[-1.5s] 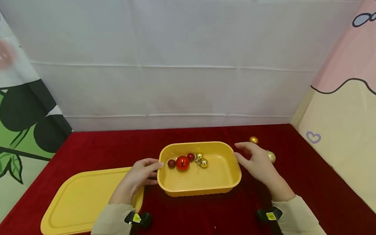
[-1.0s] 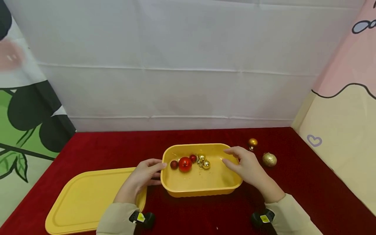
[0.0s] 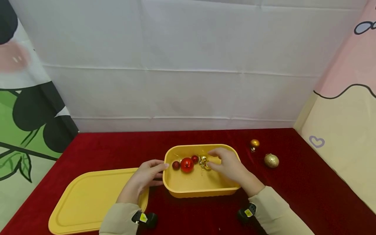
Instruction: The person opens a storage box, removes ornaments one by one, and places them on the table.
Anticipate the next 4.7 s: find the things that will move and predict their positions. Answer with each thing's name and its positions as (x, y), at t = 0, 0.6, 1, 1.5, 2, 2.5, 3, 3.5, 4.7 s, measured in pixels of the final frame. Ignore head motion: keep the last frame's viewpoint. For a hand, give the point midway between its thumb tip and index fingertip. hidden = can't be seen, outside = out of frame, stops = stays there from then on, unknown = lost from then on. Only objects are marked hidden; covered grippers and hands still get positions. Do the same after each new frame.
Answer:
small shiny gold ornament: (207, 166) (208, 164) (209, 164) (208, 165) (207, 164) (209, 161) (210, 158) (217, 155) (239, 148)
right hand: (203, 158) (201, 163) (201, 164) (202, 165) (201, 165) (201, 162) (204, 159) (211, 156) (233, 148)

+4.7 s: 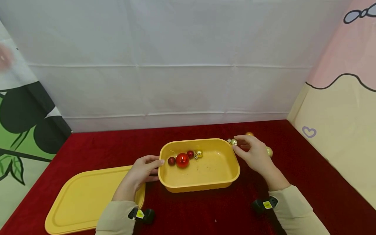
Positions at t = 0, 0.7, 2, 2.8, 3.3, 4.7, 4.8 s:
small shiny gold ornament: (234, 142) (246, 140) (256, 145) (255, 152) stops
right hand: (228, 142) (240, 140) (250, 145) (249, 152) (245, 149) (214, 149) (212, 150)

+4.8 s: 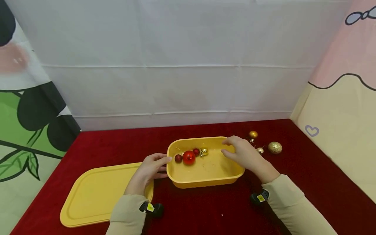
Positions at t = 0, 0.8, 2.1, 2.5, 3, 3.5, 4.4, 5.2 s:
small faceted gold ornament: (204, 151) (204, 151) (207, 156) (208, 155) (213, 154) (221, 151) (234, 146) (247, 141)
right hand: (217, 147) (203, 151) (201, 156) (202, 157) (205, 156) (213, 153) (228, 146) (241, 141)

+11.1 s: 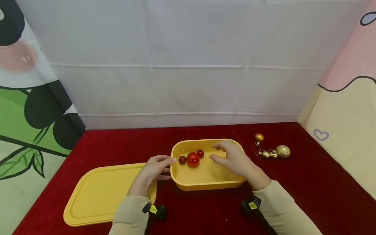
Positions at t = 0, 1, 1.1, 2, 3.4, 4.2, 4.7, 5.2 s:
large shiny red ornament: (193, 160) (193, 160) (193, 160) (192, 160) (196, 162) (203, 159) (214, 156) (226, 150)
right hand: (206, 151) (185, 157) (185, 157) (184, 163) (186, 162) (193, 160) (205, 157) (217, 151)

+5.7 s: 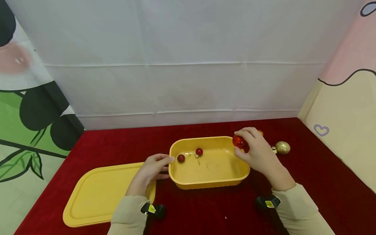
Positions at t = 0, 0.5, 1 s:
large shiny red ornament: (239, 141) (254, 136) hidden
right hand: (230, 141) (245, 135) unknown

